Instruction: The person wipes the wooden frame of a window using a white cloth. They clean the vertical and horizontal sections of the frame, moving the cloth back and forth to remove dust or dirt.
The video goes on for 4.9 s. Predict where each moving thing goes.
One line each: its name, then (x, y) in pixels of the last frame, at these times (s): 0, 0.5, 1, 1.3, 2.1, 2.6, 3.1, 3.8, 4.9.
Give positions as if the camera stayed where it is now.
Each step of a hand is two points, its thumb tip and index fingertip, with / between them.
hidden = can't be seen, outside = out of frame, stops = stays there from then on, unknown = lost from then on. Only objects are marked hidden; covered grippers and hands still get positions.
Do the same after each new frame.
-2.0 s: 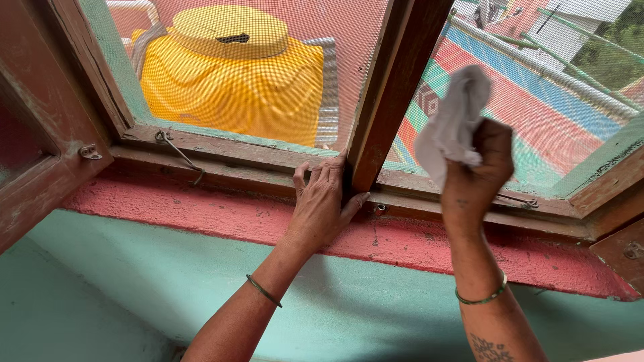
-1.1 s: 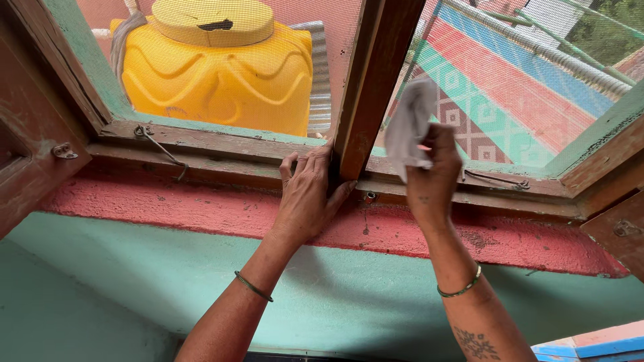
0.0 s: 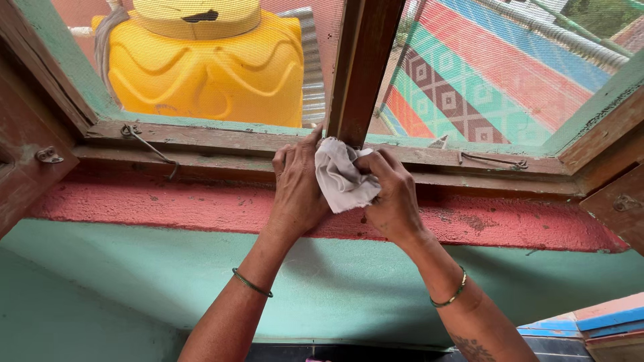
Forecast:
white cloth: (342, 176) (337, 178) (294, 76) (337, 97) (375, 25) (336, 93) outside outside outside
left hand: (351, 184)/(328, 133) (341, 193)/(334, 173) (304, 103)/(277, 73) (335, 132)/(316, 87) (349, 78)/(341, 2) (326, 118)/(324, 79) outside outside outside
right hand: (348, 185)/(355, 167) (361, 175)/(371, 146) (359, 163)/(370, 157) (360, 168)/(362, 164) (360, 172)/(364, 169) (351, 169)/(357, 168) (338, 176)/(350, 135) (335, 174)/(349, 144) outside

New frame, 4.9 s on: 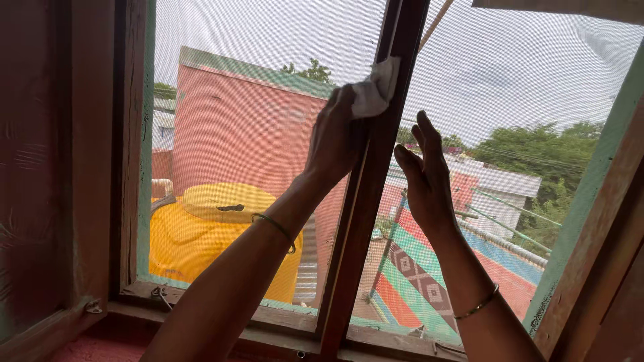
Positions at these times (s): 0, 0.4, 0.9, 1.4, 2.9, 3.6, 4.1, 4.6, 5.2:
white cloth: (375, 88) (360, 152) (357, 47) (386, 101) (410, 158) (405, 168) (391, 249) (393, 220) (365, 333)
left hand: (357, 116)/(352, 90) (353, 183)/(353, 150) (353, 73)/(345, 46) (372, 130)/(377, 83) (401, 166)/(369, 106) (387, 149)/(369, 114) (388, 146)/(375, 121) (374, 204)/(351, 173) (377, 234)/(351, 198)
right hand: (398, 155)/(416, 117) (370, 183)/(389, 141) (398, 147)/(408, 113) (391, 133)/(397, 92) (407, 177)/(409, 163) (395, 201)/(401, 180) (389, 258)/(396, 237) (381, 257)/(389, 235) (354, 339)/(366, 332)

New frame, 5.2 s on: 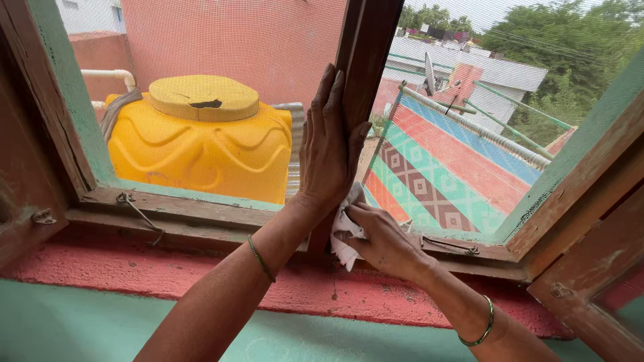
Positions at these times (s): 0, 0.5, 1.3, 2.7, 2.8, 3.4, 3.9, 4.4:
white cloth: (348, 226) (378, 142) (361, 215) outside outside outside outside outside
left hand: (366, 123)/(334, 73) (366, 123)/(332, 72) (365, 210)/(351, 144) outside outside outside outside outside
right hand: (337, 233)/(350, 226) (364, 177)/(374, 152) (375, 224)/(371, 201) (332, 128)/(354, 77) (329, 131)/(352, 80) (336, 122)/(353, 74) outside outside

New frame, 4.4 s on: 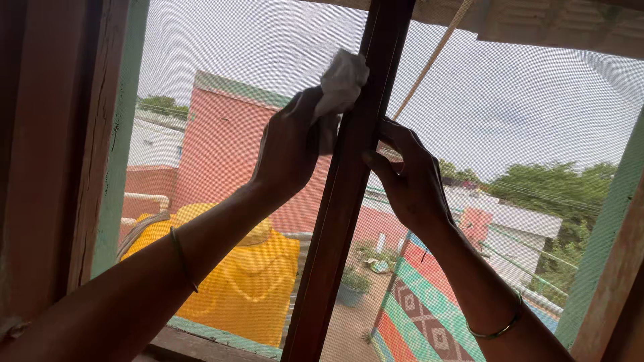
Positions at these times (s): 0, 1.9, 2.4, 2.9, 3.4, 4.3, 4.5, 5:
white cloth: (340, 88) outside (358, 304) outside outside outside outside outside
left hand: (317, 121)/(326, 90) (376, 228)/(362, 198) unknown
right hand: (366, 154)/(373, 119) outside (366, 326)/(370, 311) outside outside outside outside outside

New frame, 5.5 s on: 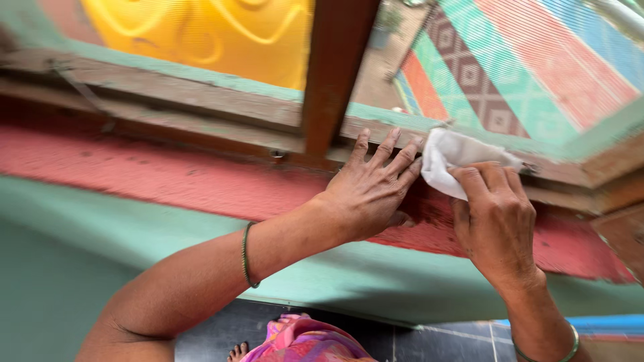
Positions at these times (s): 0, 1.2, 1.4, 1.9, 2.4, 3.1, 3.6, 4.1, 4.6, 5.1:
white cloth: (458, 161) (105, 86) outside outside outside (64, 71) outside outside outside outside
left hand: (409, 226)/(421, 156) (80, 124)/(31, 83) (79, 119)/outside (78, 125)/(12, 75) outside outside outside outside outside outside
right hand: (461, 196)/(453, 171) (109, 79)/(122, 74) outside (25, 59)/outside outside (16, 38)/(14, 16) outside outside outside outside

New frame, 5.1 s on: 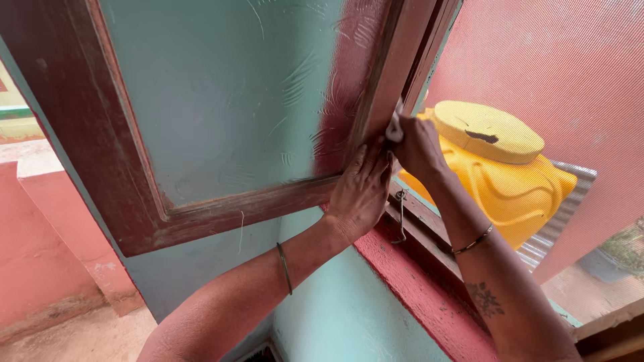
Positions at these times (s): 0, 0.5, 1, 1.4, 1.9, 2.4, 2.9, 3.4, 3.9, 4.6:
white cloth: (394, 125) (439, 91) (401, 117) (427, 99) (419, 68) (435, 78) outside (405, 77) (456, 5) (379, 103)
left hand: (382, 185)/(389, 150) (388, 181)/(392, 143) (388, 193)/(395, 137) (397, 193)/(401, 136) (392, 173)/(405, 123) (393, 174)/(406, 123) (380, 146)/(395, 103) (376, 147)/(388, 108) (378, 154)/(396, 113) (346, 212)/(338, 157)
right hand: (388, 141)/(389, 130) (427, 102)/(432, 98) (393, 133)/(403, 117) (426, 99)/(438, 104) (412, 89)/(423, 71) (431, 71)/(450, 58) (437, 19)/outside (388, 96)/(408, 68) (443, 49)/(470, 24) (381, 100)/(390, 52)

